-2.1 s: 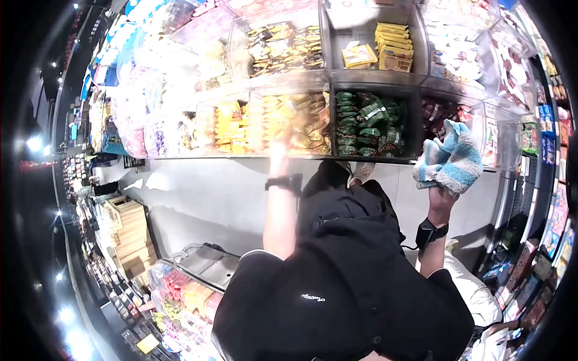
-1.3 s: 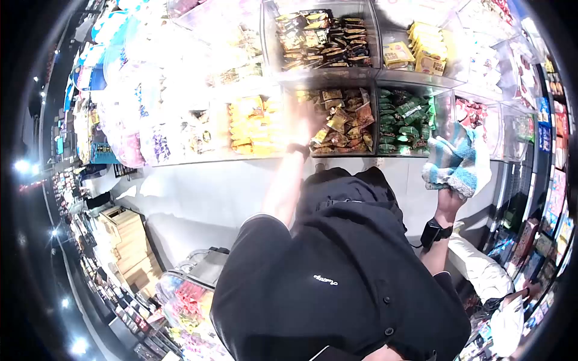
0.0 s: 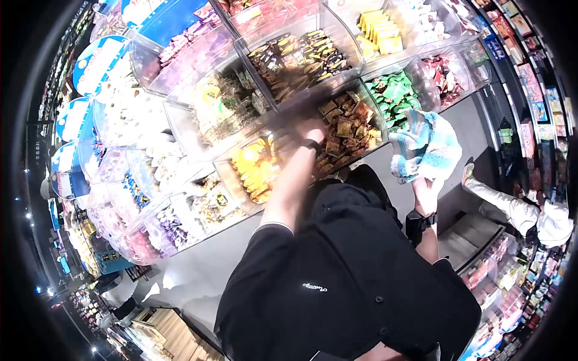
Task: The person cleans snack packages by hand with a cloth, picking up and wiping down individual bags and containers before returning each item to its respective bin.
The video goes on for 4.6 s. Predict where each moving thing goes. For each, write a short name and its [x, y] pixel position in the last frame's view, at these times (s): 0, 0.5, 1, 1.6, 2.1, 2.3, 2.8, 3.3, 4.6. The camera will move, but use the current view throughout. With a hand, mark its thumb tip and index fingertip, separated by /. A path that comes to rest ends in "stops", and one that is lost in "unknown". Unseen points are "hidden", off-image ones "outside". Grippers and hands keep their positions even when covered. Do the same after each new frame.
blue and white striped cloth: [426, 146] [433, 151] [436, 153] [447, 145] [471, 123] [479, 114] [456, 109] [459, 124] [450, 114]
small gold snack packet: hidden hidden hidden hidden hidden [374, 115] [453, 108] [448, 116] [435, 110]
left hand: [321, 124]/[319, 126] [316, 124]/[311, 122] [321, 124]/[317, 124] [324, 126]/[323, 126] [324, 127]/[319, 129] [384, 116]/[380, 118] [470, 120]/[464, 114] [470, 124]/[453, 105] [446, 115]/[434, 98]
right hand: [418, 163]/[428, 151] [433, 166]/[435, 154] [433, 169]/[437, 159] [434, 181]/[434, 175] [475, 140]/[467, 126] [486, 120]/[471, 105] [458, 122]/[454, 107] [466, 134]/[455, 120] [446, 147]/[448, 121]

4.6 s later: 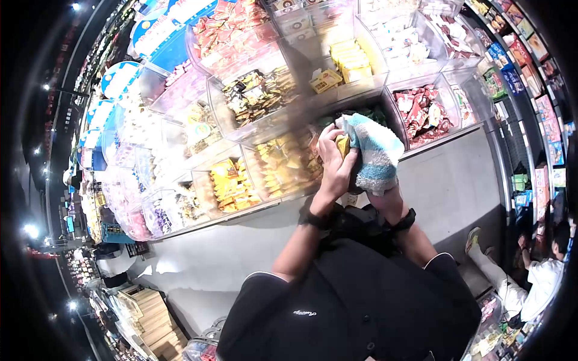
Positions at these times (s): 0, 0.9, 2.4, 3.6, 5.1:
blue and white striped cloth: [373, 152] [378, 153] [386, 171] [404, 179] [336, 168]
left hand: [355, 152]/[341, 133] [343, 156]/[350, 147] [278, 164]/[269, 151] [319, 168]/[321, 168] [294, 165]/[299, 148]
right hand: [361, 188]/[367, 159] [367, 177]/[376, 150] [397, 182]/[388, 167] [412, 198]/[409, 186] [322, 194]/[334, 169]

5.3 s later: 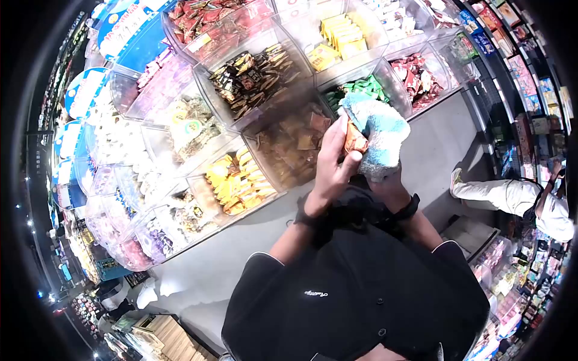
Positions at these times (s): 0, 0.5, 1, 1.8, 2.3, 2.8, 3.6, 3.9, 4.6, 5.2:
blue and white striped cloth: [379, 134] [394, 125] [391, 126] [406, 136] [430, 157] [440, 164] [405, 155] [365, 157] [324, 180] [241, 196]
small orange-brown snack packet: [354, 139] [353, 139] [363, 137] [309, 139] hidden hidden hidden hidden hidden hidden
orange snack bag with cartoon print: hidden hidden hidden hidden hidden hidden hidden [214, 184] [204, 190] [221, 188]
left hand: [363, 152]/[347, 115] [338, 128]/[348, 117] [364, 143]/[356, 120] [317, 141]/[310, 130] [321, 148]/[314, 135] [328, 150]/[325, 147] [254, 192]/[249, 188] [225, 191]/[218, 189] [199, 198]/[207, 181] [225, 211]/[213, 194]
right hand: [369, 160]/[373, 131] [407, 140]/[389, 119] [388, 147]/[380, 125] [408, 161]/[402, 135] [416, 185]/[431, 167] [440, 181]/[438, 160] [426, 165]/[409, 149] [385, 167]/[373, 151] [312, 194]/[321, 177] [236, 201]/[236, 180]

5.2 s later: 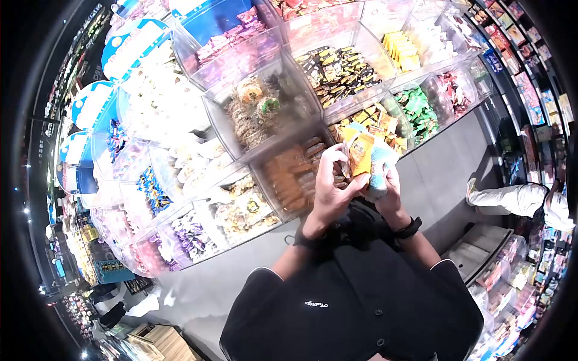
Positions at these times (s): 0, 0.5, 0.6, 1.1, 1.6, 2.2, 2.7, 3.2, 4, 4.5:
blue and white striped cloth: [381, 162] [394, 159] [390, 160] [398, 162] [378, 160] [411, 163] [417, 168] [419, 167] [405, 151] [405, 156]
orange snack bag with cartoon print: [359, 154] [367, 162] [366, 162] [357, 153] [353, 150] [298, 172] [303, 168] stops
round wrapped grain cake with green label: [267, 106] [267, 106] [267, 106] [267, 106] [267, 106] [267, 106] [267, 106] [271, 104] [358, 139] [369, 138]
left hand: [366, 178]/[349, 160] [367, 182]/[351, 154] [366, 185]/[348, 151] [338, 159]/[337, 139] [358, 164]/[339, 135] [316, 178]/[307, 160] [277, 119]/[269, 117] [274, 110]/[262, 104] [336, 140]/[345, 119] [372, 144]/[368, 116]
right hand: [380, 166]/[370, 149] [392, 168]/[382, 146] [387, 169]/[378, 150] [393, 166]/[386, 150] [384, 167]/[374, 151] [425, 174]/[416, 164] [431, 178]/[422, 166] [434, 174]/[422, 162] [407, 160]/[399, 144] [405, 166]/[408, 151]

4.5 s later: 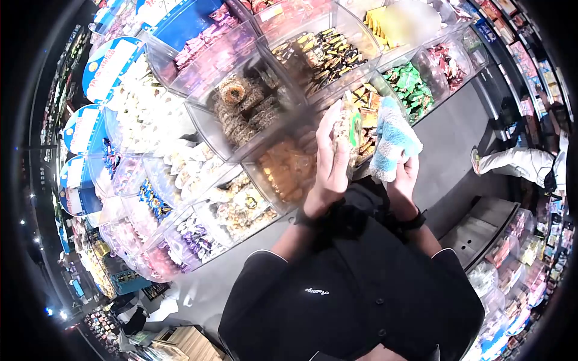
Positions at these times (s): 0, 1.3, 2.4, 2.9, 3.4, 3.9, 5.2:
blue and white striped cloth: [394, 142] [406, 128] [411, 143] [394, 149] [389, 148] [403, 145] [403, 139]
round wrapped grain cake with green label: [349, 129] [377, 149] [366, 147] [362, 151] [355, 158] [274, 111] [249, 116]
left hand: [349, 138]/[343, 106] [389, 175]/[372, 119] [353, 149]/[348, 126] [354, 151]/[336, 125] [346, 156]/[340, 145] [264, 124]/[258, 121] [300, 143]/[300, 139]
right hand: [395, 152]/[398, 136] [407, 138]/[408, 119] [402, 162]/[399, 144] [378, 159]/[376, 138] [390, 150]/[384, 131] [418, 150]/[409, 136] [421, 136]/[406, 122]

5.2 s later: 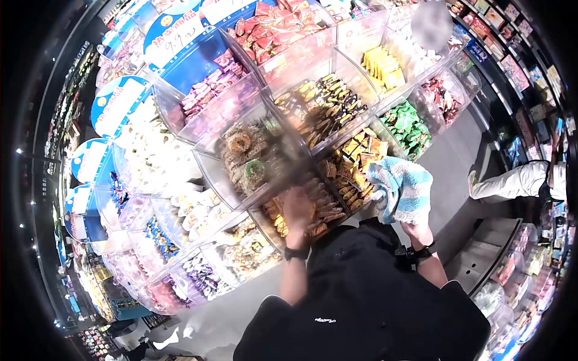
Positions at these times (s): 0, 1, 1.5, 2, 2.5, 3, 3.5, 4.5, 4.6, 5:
blue and white striped cloth: [400, 190] [454, 166] [472, 158] [483, 160] [478, 159] [473, 160] [476, 161] [468, 159] [461, 158] [452, 146]
orange snack bag with cartoon print: [305, 208] [323, 197] [536, 149] [539, 155] [532, 160] [525, 164] [526, 164] [375, 203] [361, 205] [314, 205]
left hand: [304, 194]/[304, 190] [311, 213]/[289, 207] [456, 174]/[444, 156] [479, 178]/[478, 152] [483, 173]/[463, 151] [482, 176]/[467, 158] [481, 176]/[467, 158] [342, 213]/[330, 215] [329, 218]/[321, 221] [307, 215]/[299, 217]
right hand: [417, 187]/[403, 174] [455, 181]/[457, 164] [480, 156]/[461, 152] [487, 167]/[471, 156] [484, 163]/[468, 152] [476, 162]/[462, 156] [481, 164]/[466, 156] [479, 166]/[472, 156] [475, 161]/[464, 155] [471, 151]/[458, 144]

